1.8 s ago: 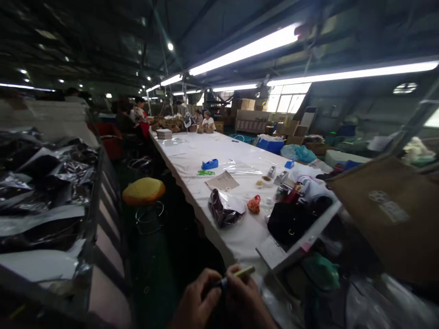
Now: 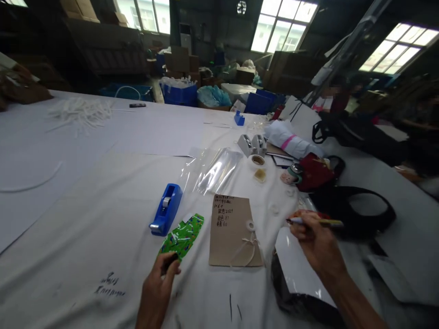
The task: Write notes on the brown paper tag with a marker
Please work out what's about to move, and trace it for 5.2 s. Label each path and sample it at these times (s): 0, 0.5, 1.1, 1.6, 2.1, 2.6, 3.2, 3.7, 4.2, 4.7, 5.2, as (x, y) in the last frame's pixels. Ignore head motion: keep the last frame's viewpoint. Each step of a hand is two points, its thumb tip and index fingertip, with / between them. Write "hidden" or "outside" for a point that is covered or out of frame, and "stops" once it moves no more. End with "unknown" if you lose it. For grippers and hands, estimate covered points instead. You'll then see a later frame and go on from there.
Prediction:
marker pen: (314, 222) (256, 229) (242, 230) (237, 235) (243, 238) (240, 238) (233, 238) (239, 239) (238, 238) stops
black marker cap: (171, 260) (200, 251) hidden hidden hidden hidden hidden hidden hidden hidden hidden
left hand: (186, 256)/(182, 253) (207, 247)/(202, 252) (222, 247)/(225, 245) stops
right hand: (289, 219)/(296, 224) (251, 225)/(247, 223) (238, 226)/(234, 225) (231, 229)/(231, 232) (237, 230)/(237, 235) (233, 232)/(233, 233) (227, 235)/(227, 231) (232, 232)/(232, 235) stops

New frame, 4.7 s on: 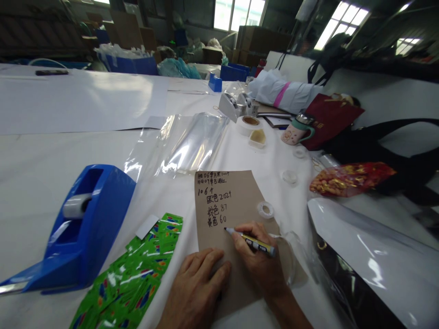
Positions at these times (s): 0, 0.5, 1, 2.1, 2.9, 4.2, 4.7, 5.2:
marker pen: (251, 241) (249, 240) (251, 240) (254, 241) (262, 236) (273, 213) (241, 248) (242, 253)
left hand: (223, 276)/(230, 265) (224, 276)/(230, 265) (223, 276)/(229, 266) (224, 276)/(230, 266) (223, 276)/(229, 265) (224, 282)/(229, 268) (221, 281)/(225, 278) (208, 287)/(221, 284)
right hand: (237, 232)/(237, 234) (235, 232)/(236, 234) (237, 232)/(237, 236) (241, 231)/(241, 237) (247, 227)/(247, 233) (283, 212)/(277, 210) (229, 240)/(229, 243) (230, 244)/(229, 247)

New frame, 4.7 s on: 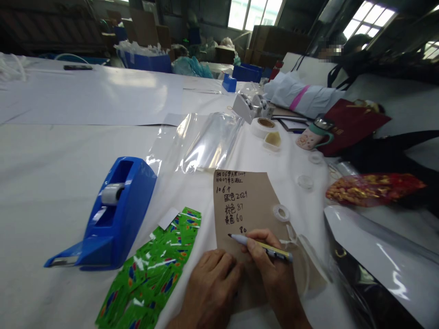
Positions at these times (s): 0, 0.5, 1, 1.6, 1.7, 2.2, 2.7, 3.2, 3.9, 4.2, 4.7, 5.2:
marker pen: (261, 247) (262, 251) (272, 246) (264, 244) (264, 244) (263, 243) (263, 245) (262, 244) (264, 243) (266, 246) (268, 245) (254, 245)
left hand: (240, 276)/(243, 273) (227, 280)/(239, 279) (229, 276)/(239, 278) (226, 278)/(239, 278) stops
right hand: (250, 237)/(248, 241) (250, 241)/(248, 245) (260, 236)/(257, 240) (252, 235)/(251, 240) (252, 235)/(251, 240) (251, 235)/(250, 239) (251, 235)/(251, 243) (250, 235)/(249, 241) (252, 234)/(251, 239) (254, 234)/(253, 245) (255, 234)/(254, 244) (242, 241)/(241, 239)

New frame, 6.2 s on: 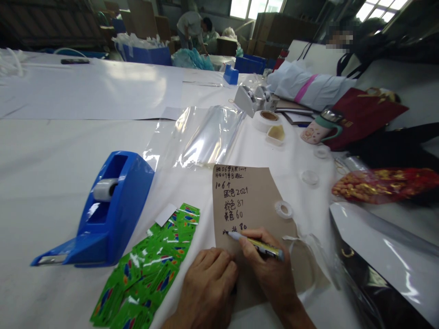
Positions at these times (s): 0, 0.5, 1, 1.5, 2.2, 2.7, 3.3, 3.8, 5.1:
marker pen: (257, 244) (257, 245) (258, 244) (270, 243) outside hidden hidden hidden (312, 168)
black marker cap: (234, 289) (235, 288) (234, 289) (234, 288) (223, 284) outside hidden outside hidden
brown paper tag: (251, 228) (251, 228) (251, 228) (251, 228) (251, 228) (251, 228) (251, 228) (251, 228) (272, 212)
left hand: (224, 279)/(238, 278) (222, 281)/(237, 279) (223, 280)/(238, 278) (223, 276)/(238, 278) (227, 279)/(232, 285) outside outside outside/(300, 326) (237, 224)/(230, 219)
right hand: (243, 237)/(241, 239) (243, 236)/(242, 239) (246, 234)/(245, 239) (256, 232)/(253, 233) (311, 288)/(293, 256) unknown

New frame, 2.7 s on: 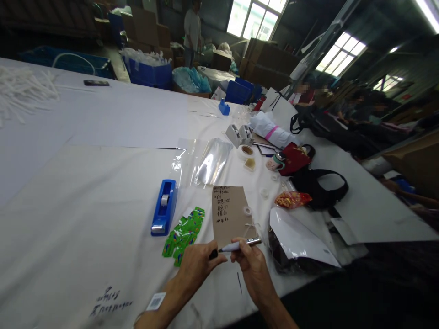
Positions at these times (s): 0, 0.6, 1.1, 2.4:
marker pen: (240, 245) (256, 251) (265, 243) (263, 190)
black marker cap: (213, 254) (233, 263) (246, 255) hidden
brown paper tag: (232, 216) (232, 216) (232, 216) (241, 212)
left hand: (221, 257)/(215, 257) (238, 264)/(233, 263) (251, 272)/(242, 245) (224, 218)/(220, 215)
right hand: (241, 242)/(233, 241) (251, 251)/(242, 251) (262, 234)/(253, 242) (256, 198)/(257, 197)

